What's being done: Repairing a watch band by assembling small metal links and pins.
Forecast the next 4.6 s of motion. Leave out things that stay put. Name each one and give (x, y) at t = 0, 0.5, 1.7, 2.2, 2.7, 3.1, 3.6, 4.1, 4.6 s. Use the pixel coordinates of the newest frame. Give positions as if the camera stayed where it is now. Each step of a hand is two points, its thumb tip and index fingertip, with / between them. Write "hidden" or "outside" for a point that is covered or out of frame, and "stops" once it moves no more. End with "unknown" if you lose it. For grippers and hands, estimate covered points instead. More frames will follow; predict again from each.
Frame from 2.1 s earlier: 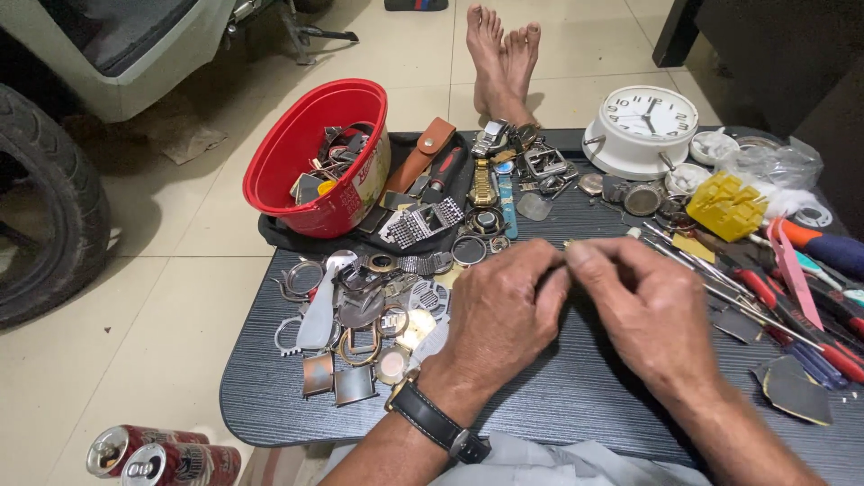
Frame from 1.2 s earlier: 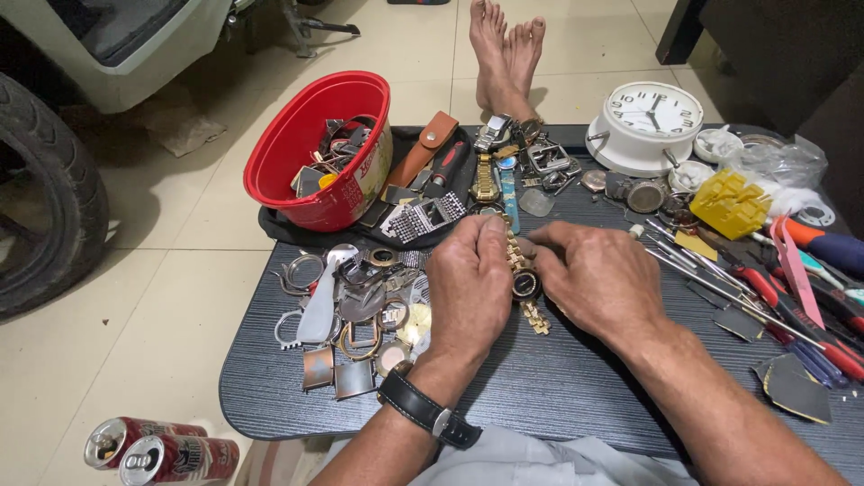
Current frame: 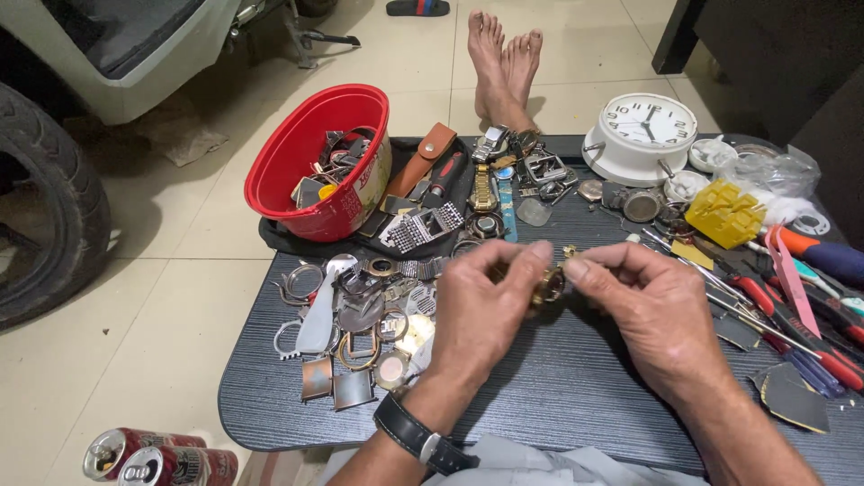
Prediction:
gold wristwatch with blue dial: (547, 281) (559, 285) (568, 265) (567, 260) (571, 267) (568, 271) (567, 273) (566, 277) (562, 270)
left hand: (547, 258)/(542, 270) (570, 297)/(576, 306) (573, 280)/(572, 267) (556, 260)/(565, 265) (561, 267)/(568, 278) (559, 264)/(564, 272) (557, 268)/(563, 273) stops
right hand: (576, 273)/(573, 270) (592, 263)/(588, 257) (608, 271)/(587, 269) (604, 255)/(592, 246) (599, 251)/(594, 240) (583, 258)/(578, 248) (580, 266)/(570, 253) (584, 278)/(568, 257) (580, 284)/(567, 256)

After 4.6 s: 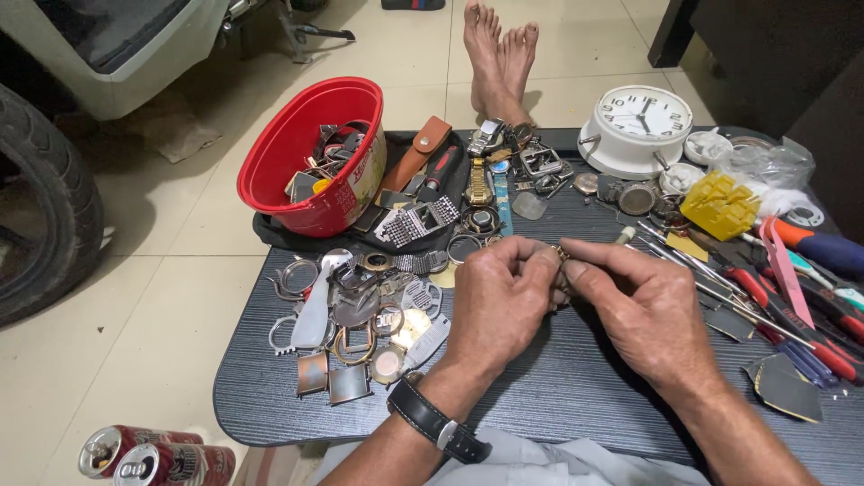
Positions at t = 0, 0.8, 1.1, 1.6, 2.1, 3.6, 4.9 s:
gold wristwatch with blue dial: (560, 263) (527, 256) (529, 252) (525, 248) (525, 249) (518, 275) (551, 256)
gold band clasp piece: hidden (560, 261) (560, 261) (566, 251) (601, 232) (576, 244) (575, 266)
left hand: (551, 260)/(559, 272) (522, 237)/(529, 246) (523, 237)/(530, 246) (519, 236)/(526, 242) (520, 235)/(527, 242) (512, 219)/(523, 222) (541, 241)/(551, 251)
right hand: (578, 278)/(565, 249) (583, 258)/(588, 260) (601, 239)/(609, 240) (578, 266)/(581, 258) (607, 238)/(608, 219) (604, 268)/(595, 253) (601, 266)/(574, 255)

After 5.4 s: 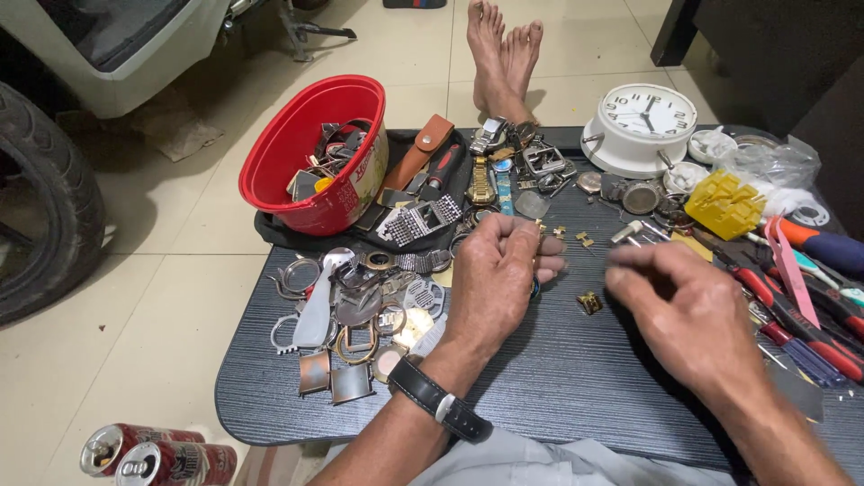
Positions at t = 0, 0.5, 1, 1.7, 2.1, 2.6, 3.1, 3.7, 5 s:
gold wristwatch with blue dial: (537, 263) (518, 257) (516, 267) (493, 257) (485, 259) (487, 259) (493, 260) stops
gold band clasp piece: (589, 302) (590, 266) (610, 237) (561, 240) stops
small watchmaker's hammer: (629, 232) (629, 232) hidden hidden (631, 236) (680, 228) (758, 283) stops
left hand: (534, 229)/(543, 235) (509, 221)/(520, 222) (506, 223)/(515, 220) (474, 203)/(489, 203) (467, 202)/(479, 202) (469, 203)/(480, 204) (478, 203)/(490, 207) stops
right hand: (619, 281)/(613, 266) (598, 276)/(599, 264) (615, 252)/(615, 234) (623, 247)/(624, 233) (651, 260)/(670, 269) (700, 237)/(711, 239) (623, 236)/(614, 226) (603, 273)/(595, 261) (598, 177)/(612, 161)

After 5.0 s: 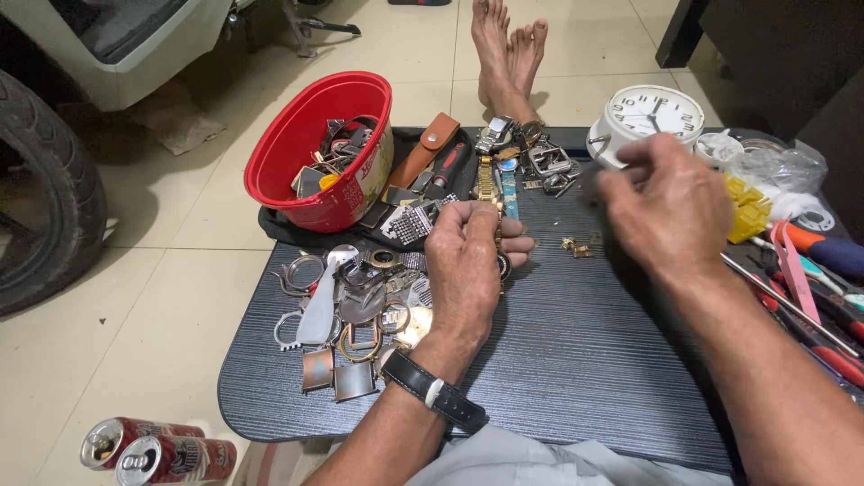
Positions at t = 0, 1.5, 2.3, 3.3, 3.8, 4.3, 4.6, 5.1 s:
gold wristwatch with blue dial: (502, 263) (501, 264) (502, 265) (514, 248) (522, 231) (534, 234) (541, 236) (553, 239)
left hand: (487, 209)/(497, 213) (488, 209)/(496, 211) (489, 210)/(496, 212) (508, 217)/(519, 220) (513, 219)/(521, 225) (504, 216)/(514, 221) (506, 217)/(516, 222) (539, 232)/(551, 240)
right hand: (607, 178)/(621, 162) (546, 234)/(541, 217) (567, 255)/(561, 232) (555, 257)/(563, 259) (587, 234)/(590, 238) (559, 255)/(567, 253) (562, 256)/(573, 258) (577, 251)/(569, 230)

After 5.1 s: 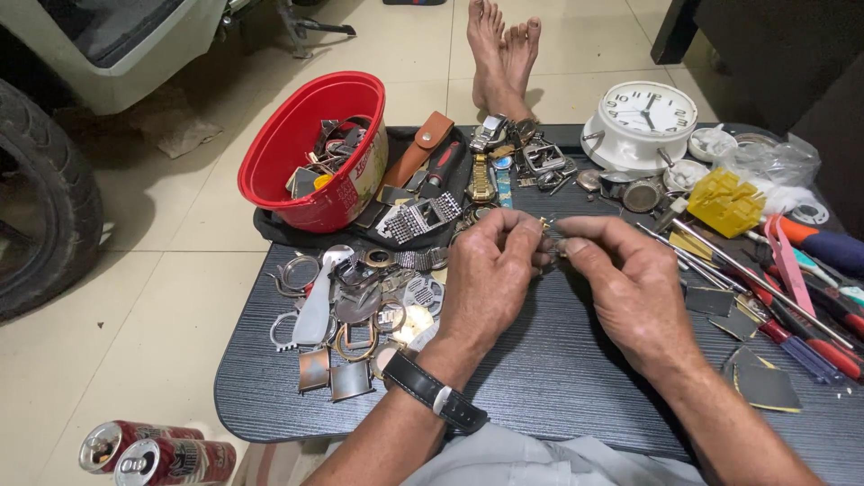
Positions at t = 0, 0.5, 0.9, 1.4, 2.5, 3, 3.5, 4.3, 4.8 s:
right hand: (569, 246)/(561, 226) (562, 249)/(587, 223) (562, 250)/(585, 224) (558, 252)/(575, 229) (558, 251)/(557, 224) (547, 245)/(556, 235) stops

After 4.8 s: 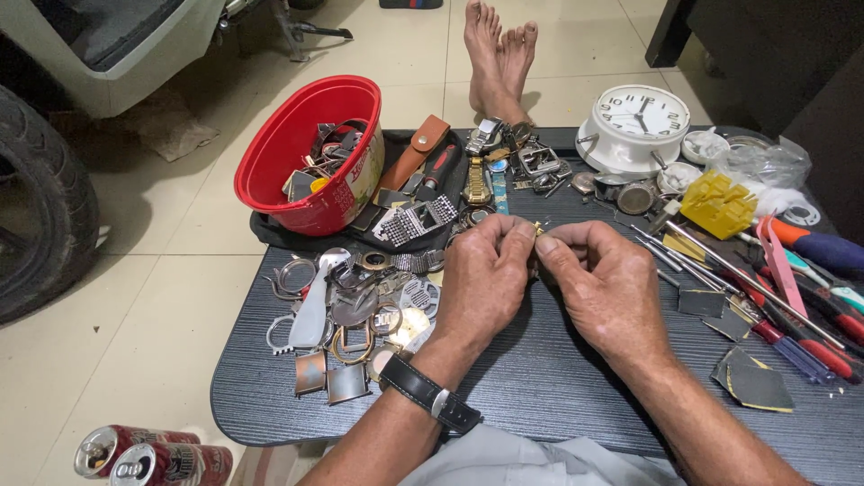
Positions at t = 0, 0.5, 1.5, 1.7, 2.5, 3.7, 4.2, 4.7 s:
gold wristwatch with blue dial: (537, 238) (536, 238) (542, 253) (538, 251) (543, 249) (525, 273) (527, 270) (541, 246)
small watchmaker's hammer: (753, 283) (753, 283) (753, 283) (753, 283) (753, 283) (590, 274) (594, 266) (650, 227)
left hand: (521, 232)/(532, 242) (522, 232)/(536, 243) (536, 245)/(544, 258) (528, 241)/(546, 253) (539, 255)/(548, 246) (541, 272)/(533, 272) (541, 270)/(533, 271) (544, 253)/(547, 242)
right hand: (544, 246)/(548, 243) (546, 246)/(549, 244) (540, 259)/(548, 228) (539, 255)/(543, 231) (552, 252)/(559, 245) (599, 290)/(610, 284) (605, 277)/(612, 271) (683, 256)/(676, 245)

